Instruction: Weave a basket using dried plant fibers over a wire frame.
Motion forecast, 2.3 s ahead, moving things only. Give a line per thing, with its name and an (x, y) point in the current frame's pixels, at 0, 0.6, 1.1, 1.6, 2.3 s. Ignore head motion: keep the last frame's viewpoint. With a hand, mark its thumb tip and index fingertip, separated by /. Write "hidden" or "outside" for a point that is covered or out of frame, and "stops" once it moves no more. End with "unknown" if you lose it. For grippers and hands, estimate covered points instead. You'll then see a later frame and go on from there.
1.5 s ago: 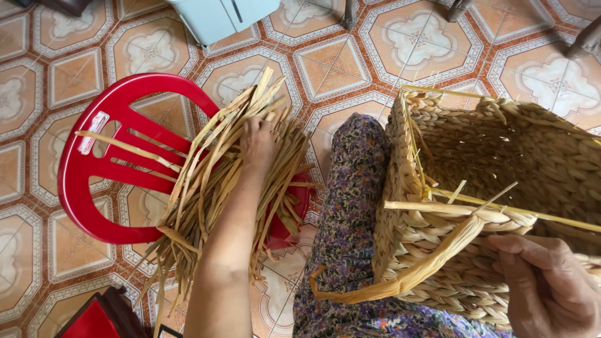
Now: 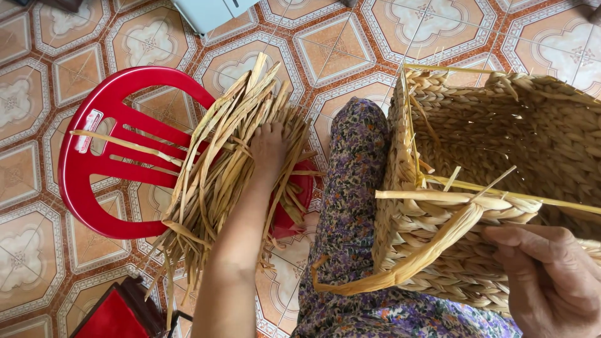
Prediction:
long dried plant fiber strand: hidden (214, 148) outside (282, 245) (291, 252)
left hand: (290, 140)/(281, 133) (158, 44)/(172, 37) outside (442, 258)/(439, 248) (429, 290)/(447, 248)
right hand: (507, 238)/(502, 231) (504, 243)/(501, 237) (477, 244)/(483, 228) (470, 280)/(487, 281) (464, 217)/(479, 206)

